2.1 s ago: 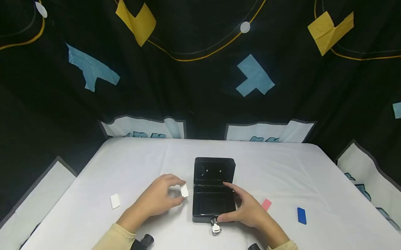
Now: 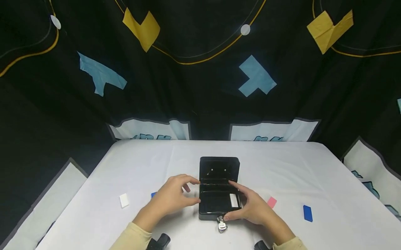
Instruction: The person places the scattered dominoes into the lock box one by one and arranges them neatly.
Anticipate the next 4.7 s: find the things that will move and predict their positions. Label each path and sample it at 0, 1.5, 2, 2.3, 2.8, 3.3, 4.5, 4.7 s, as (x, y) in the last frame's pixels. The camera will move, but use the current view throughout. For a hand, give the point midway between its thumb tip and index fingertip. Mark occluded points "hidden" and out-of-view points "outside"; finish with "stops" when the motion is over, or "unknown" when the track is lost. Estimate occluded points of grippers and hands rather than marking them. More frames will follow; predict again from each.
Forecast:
blue domino: (154, 195) (158, 194) (191, 192) (210, 195) (225, 199) (228, 201) stops
left hand: (195, 191) (156, 192) (188, 191) (206, 192) (219, 198) (223, 200) (167, 188) (150, 190)

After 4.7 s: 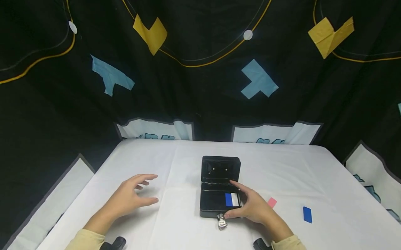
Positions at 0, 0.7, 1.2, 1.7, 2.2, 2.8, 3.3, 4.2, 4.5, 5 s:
white domino: (129, 194) (129, 195) (141, 188) (184, 186) (220, 196) (223, 198) stops
yellow domino: hidden hidden hidden hidden hidden hidden hidden (259, 204) (257, 202) (240, 194)
left hand: (154, 186) (128, 193) (139, 187) (181, 186) (214, 195) (216, 190) (207, 191) stops

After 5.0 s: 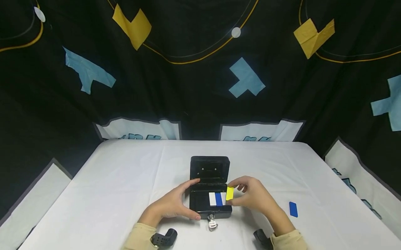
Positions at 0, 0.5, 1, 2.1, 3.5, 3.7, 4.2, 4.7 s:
yellow domino: (230, 194) (198, 200) (193, 201) stops
pink domino: (260, 201) (260, 201) (260, 201) (260, 201) (225, 192) (216, 193) (200, 200) (201, 200)
right hand: (222, 194) (194, 201) (188, 202) (252, 201) (218, 193) (208, 194) (195, 201) (196, 201)

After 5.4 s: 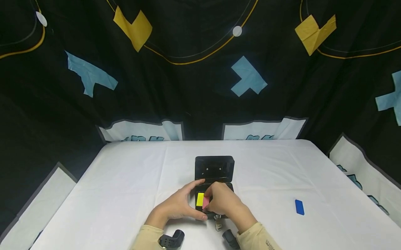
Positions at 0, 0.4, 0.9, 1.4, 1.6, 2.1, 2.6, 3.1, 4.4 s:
blue domino: (300, 207) (300, 207) (300, 207) (300, 207) (300, 207) (300, 207) (300, 204) (300, 205) (233, 194)
right hand: (201, 203) (198, 200) (211, 182) (250, 186) (262, 189) (282, 200) (286, 200) (290, 204) (224, 194)

